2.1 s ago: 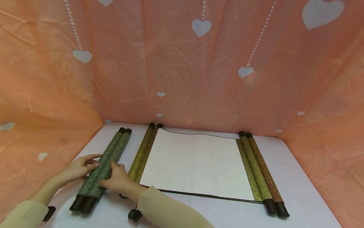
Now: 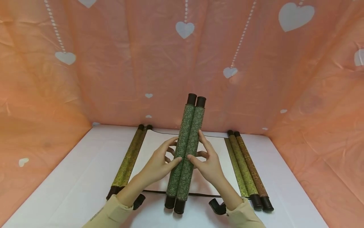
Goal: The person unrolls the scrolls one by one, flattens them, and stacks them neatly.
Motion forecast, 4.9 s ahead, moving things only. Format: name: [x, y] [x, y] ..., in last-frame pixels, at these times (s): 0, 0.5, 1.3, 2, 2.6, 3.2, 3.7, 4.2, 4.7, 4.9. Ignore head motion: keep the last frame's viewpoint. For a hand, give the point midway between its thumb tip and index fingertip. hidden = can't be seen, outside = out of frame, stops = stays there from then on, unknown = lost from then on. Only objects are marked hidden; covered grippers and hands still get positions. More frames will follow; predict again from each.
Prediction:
left hand: [177, 148] [180, 146] [181, 146] [169, 141] [168, 139] [157, 135] [159, 135] [149, 132] stops
right hand: [190, 143] [191, 144] [191, 145] [202, 143] [204, 140] [213, 139] [211, 139] [220, 137] stops

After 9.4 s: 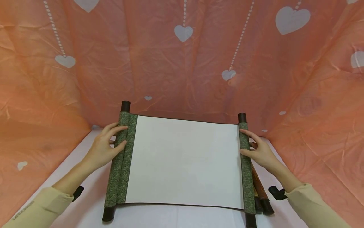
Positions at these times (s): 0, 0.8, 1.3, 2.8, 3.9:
dark green patterned scroll: [184, 161] [184, 161] [180, 161] [179, 165] [177, 165]
right hand: [238, 140] [236, 138] [237, 134] [228, 140] [224, 142]

